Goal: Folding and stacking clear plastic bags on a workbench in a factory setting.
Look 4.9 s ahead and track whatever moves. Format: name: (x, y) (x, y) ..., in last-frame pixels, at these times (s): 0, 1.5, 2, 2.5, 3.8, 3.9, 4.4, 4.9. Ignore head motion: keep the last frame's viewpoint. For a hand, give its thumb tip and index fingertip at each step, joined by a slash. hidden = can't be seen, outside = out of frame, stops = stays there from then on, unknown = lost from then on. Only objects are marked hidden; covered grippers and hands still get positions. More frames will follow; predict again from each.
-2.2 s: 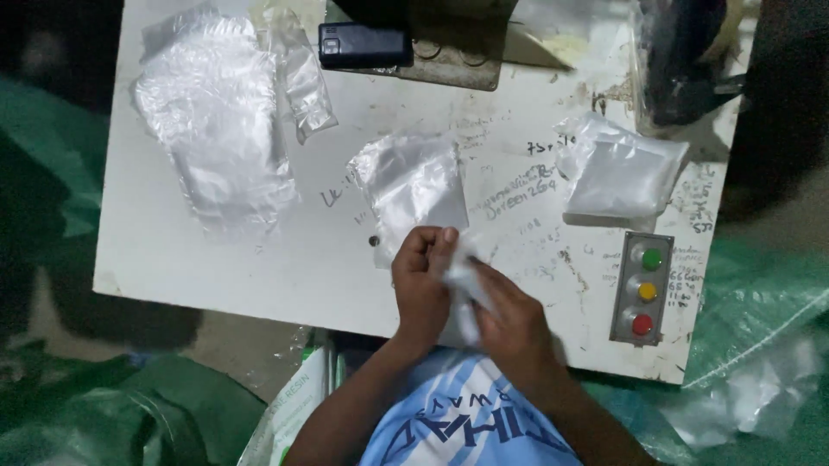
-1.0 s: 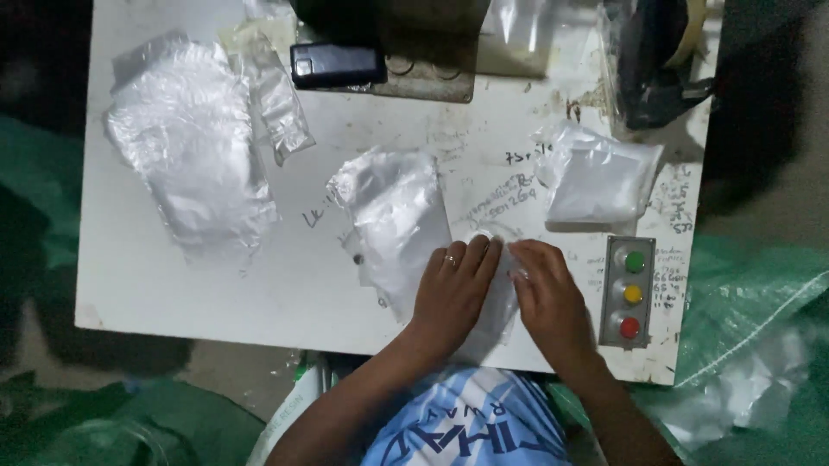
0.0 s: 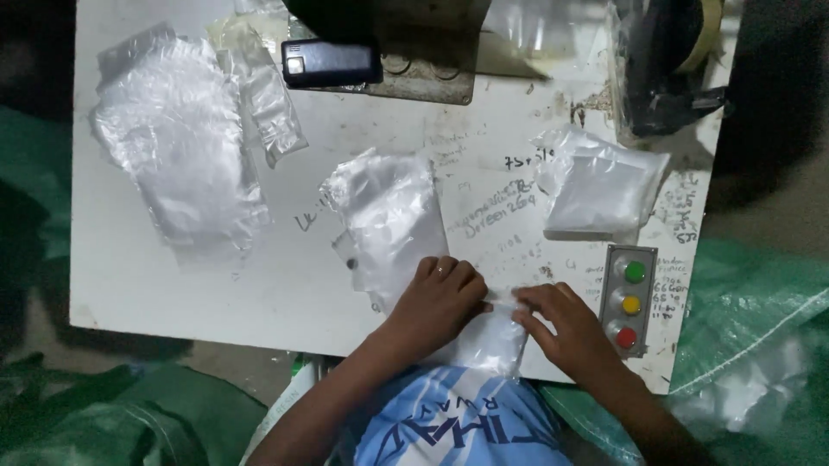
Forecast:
folded bundle of clear plastic bags: (487, 339) (501, 282) (529, 289) hidden hidden hidden hidden hidden
bundle of clear plastic bags: (391, 225) (391, 225) (391, 225) (391, 225) (466, 275) (463, 301) (434, 356) (416, 364)
left hand: (488, 305)/(474, 294) (505, 311)/(501, 316) (526, 330)/(529, 326) (394, 292)/(394, 292) (432, 296)/(413, 277) (451, 302)/(426, 259) (415, 369)/(432, 343) (432, 382)/(416, 337)
right hand: (517, 318)/(516, 294) (700, 146)/(708, 168) (547, 309)/(541, 307) (668, 338)/(676, 336) (463, 327)/(493, 287) (460, 297)/(473, 281) (474, 388)/(459, 377) (470, 376)/(447, 372)

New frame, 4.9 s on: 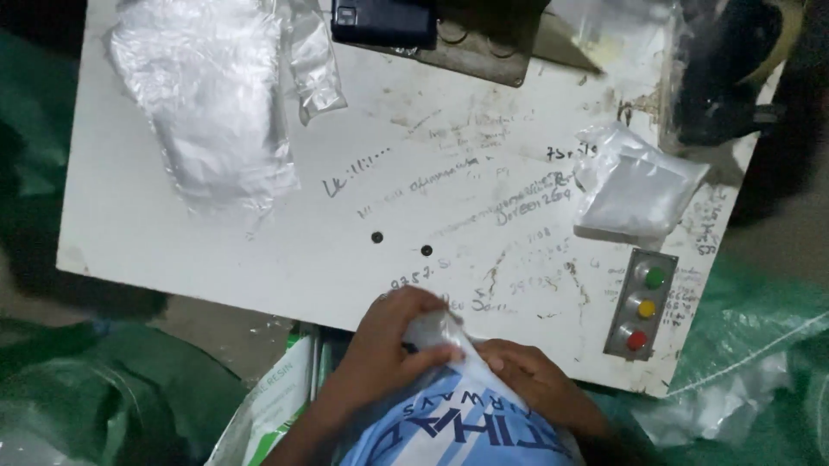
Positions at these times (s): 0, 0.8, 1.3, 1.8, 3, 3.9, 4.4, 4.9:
bundle of clear plastic bags: (443, 337) (483, 307) (524, 290) (529, 292) (495, 307) (484, 289) (480, 260) (482, 261)
single clear plastic bag: hidden hidden (244, 117) (322, 152) (481, 283) (478, 281) (479, 255) (481, 260)
left hand: (459, 357)/(443, 310) (480, 309)/(490, 270) (237, 152)/(235, 158) (298, 192)/(302, 182) (461, 244)/(467, 263) (529, 331)/(525, 328) (476, 300)/(480, 261) (469, 247)/(466, 234)
right hand: (488, 357)/(459, 351) (481, 336)/(475, 287) (505, 300)/(513, 273) (510, 297)/(519, 278) (496, 304)/(490, 294) (509, 317)/(492, 306) (503, 275)/(508, 261) (451, 349)/(453, 302)

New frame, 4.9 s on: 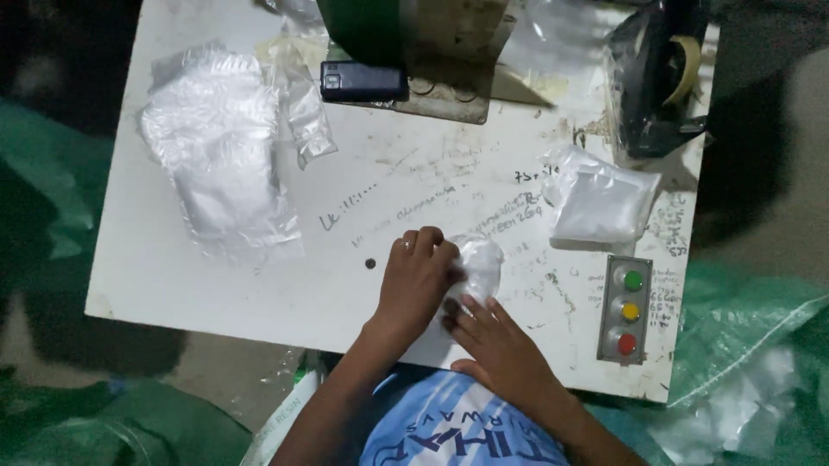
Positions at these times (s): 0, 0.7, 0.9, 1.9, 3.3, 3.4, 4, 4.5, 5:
bundle of clear plastic bags: (466, 278) (465, 308) (462, 293) (467, 336) (515, 316) (523, 308) (599, 215) (807, 368) hidden
wrapped packet of folded plastic bags: (601, 202) (601, 202) (601, 202) (601, 202) (601, 202) (601, 202) (585, 230) (802, 375) hidden
single clear plastic bag: (466, 278) (465, 308) (462, 293) (467, 336) (515, 316) (523, 308) (599, 215) (807, 368) hidden
left hand: (454, 268)/(449, 256) (456, 281)/(451, 277) (456, 279)/(449, 268) (468, 306)/(460, 306) (498, 299)/(489, 295) (485, 286)/(476, 280) (468, 285)/(463, 281) (473, 293)/(472, 287) (435, 222)/(437, 219)
right hand: (450, 367)/(448, 322) (468, 347)/(472, 305) (470, 336)/(461, 309) (492, 308)/(493, 284) (516, 308)/(532, 289) (531, 310)/(536, 294) (587, 228)/(623, 194) (794, 410)/(786, 421) (579, 180)/(604, 159)

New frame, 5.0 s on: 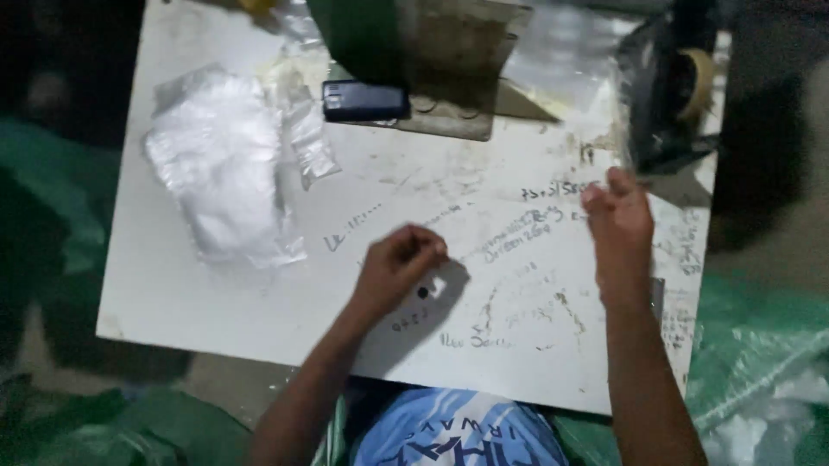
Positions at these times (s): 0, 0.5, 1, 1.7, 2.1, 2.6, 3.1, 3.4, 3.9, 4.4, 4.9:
bundle of clear plastic bags: (560, 54) (532, 18) (566, 165) (613, 342) (529, 350) (487, 388) (482, 392) (511, 313) (471, 359) (513, 345) (515, 351)
bundle of clear plastic bags: hidden outside (292, 60) (417, 254) stops
single clear plastic bag: hidden hidden hidden hidden hidden hidden hidden hidden hidden (239, 215) (304, 237)
left hand: (435, 245)/(438, 241) outside/(289, 8) (289, 87)/(249, 72) (531, 320)/(556, 310) (537, 326)/(489, 326) (477, 415)/(423, 432) (471, 392)/(455, 366) (473, 348)/(462, 328) (470, 341)/(478, 306) (282, 253)/(266, 250) (309, 274)/(302, 260)
right hand: (582, 195)/(608, 173) (533, 37)/(565, 32) (572, 215)/(607, 213) (614, 378)/(610, 304) (552, 309)/(549, 284) (538, 375)/(533, 373) (532, 412)/(488, 366) (523, 338)/(532, 319) (481, 380)/(510, 328) (505, 344)/(517, 316) (502, 346)/(517, 326)

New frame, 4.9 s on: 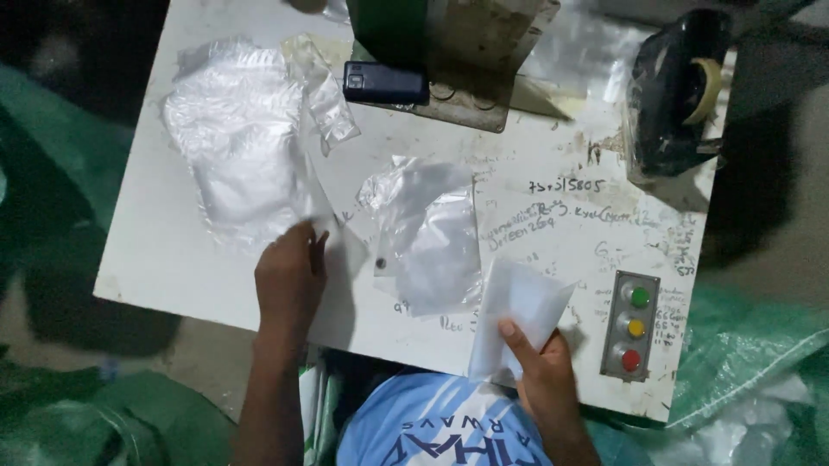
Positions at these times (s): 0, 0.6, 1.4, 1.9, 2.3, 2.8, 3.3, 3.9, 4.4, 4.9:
bundle of clear plastic bags: (521, 317) (511, 316) (489, 319) (501, 334) (509, 312) (527, 298) (522, 325) (512, 354) (514, 348) (538, 299)
single clear plastic bag: (317, 201) (325, 244) (445, 297) (491, 314) (503, 302) (531, 293) (525, 324) (515, 353) (516, 347) (540, 300)
left hand: (318, 238)/(312, 225) (303, 246)/(311, 249) (427, 272)/(440, 292) (493, 311)/(482, 319) (570, 366)/(555, 364) (518, 313)/(525, 293) (514, 303)/(521, 297) (514, 317)/(510, 310) (508, 310)/(499, 305) (523, 318)/(518, 317)
right hand: (504, 321)/(517, 307) (495, 322)/(506, 311) (477, 324)/(486, 312) (490, 339)/(489, 297) (527, 348)/(518, 341) (553, 308)/(553, 288) (531, 346)/(544, 311) (539, 327)/(539, 326) (534, 322)/(536, 315) (739, 136)/(740, 141)

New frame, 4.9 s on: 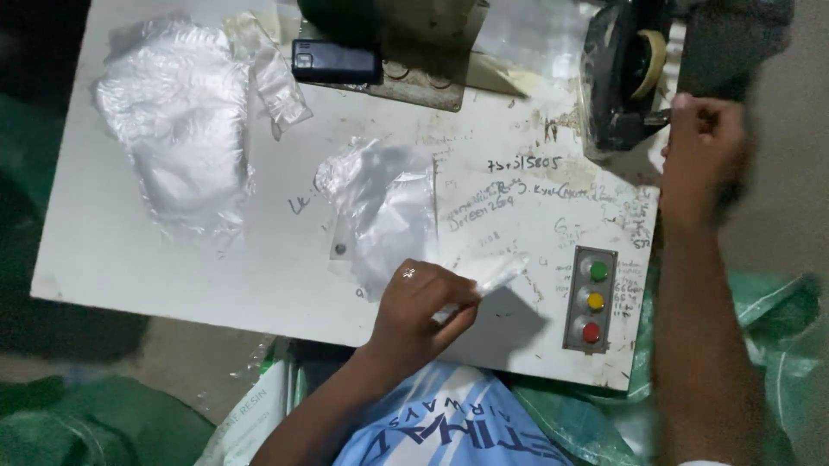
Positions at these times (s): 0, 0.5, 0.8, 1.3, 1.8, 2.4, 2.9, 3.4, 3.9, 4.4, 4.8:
bundle of clear plastic bags: (490, 278) (470, 269) (464, 260) (747, 342) hidden hidden hidden hidden hidden hidden hidden
bundle of clear plastic bags: (383, 214) (383, 214) (383, 214) (383, 214) (413, 240) (432, 357) (437, 294) (488, 257) (486, 239) (356, 286) (400, 306)
single clear plastic bag: (490, 278) (470, 269) (464, 260) (747, 342) hidden hidden hidden hidden hidden hidden hidden
single clear plastic bag: hidden hidden hidden hidden hidden hidden hidden (204, 164) (275, 205) (298, 267) (289, 258)
left hand: (477, 299)/(470, 297) (483, 295)/(480, 303) (491, 295)/(490, 300) (413, 234)/(404, 231) (399, 242)/(390, 227) (420, 337)/(398, 374) (418, 287)/(436, 293) (197, 184)/(200, 205) (278, 213)/(280, 218) (237, 271)/(276, 267) (286, 271)/(284, 271)
right hand: (675, 109)/(677, 114) (631, 177)/(634, 194) (510, 287)/(523, 320) (614, 344)/(628, 343) (502, 299)/(550, 242) (445, 397)/(450, 334) (428, 309)/(444, 274) (469, 271)/(476, 255) (473, 250)/(476, 236) (347, 287)/(353, 285) (390, 307)/(390, 284)

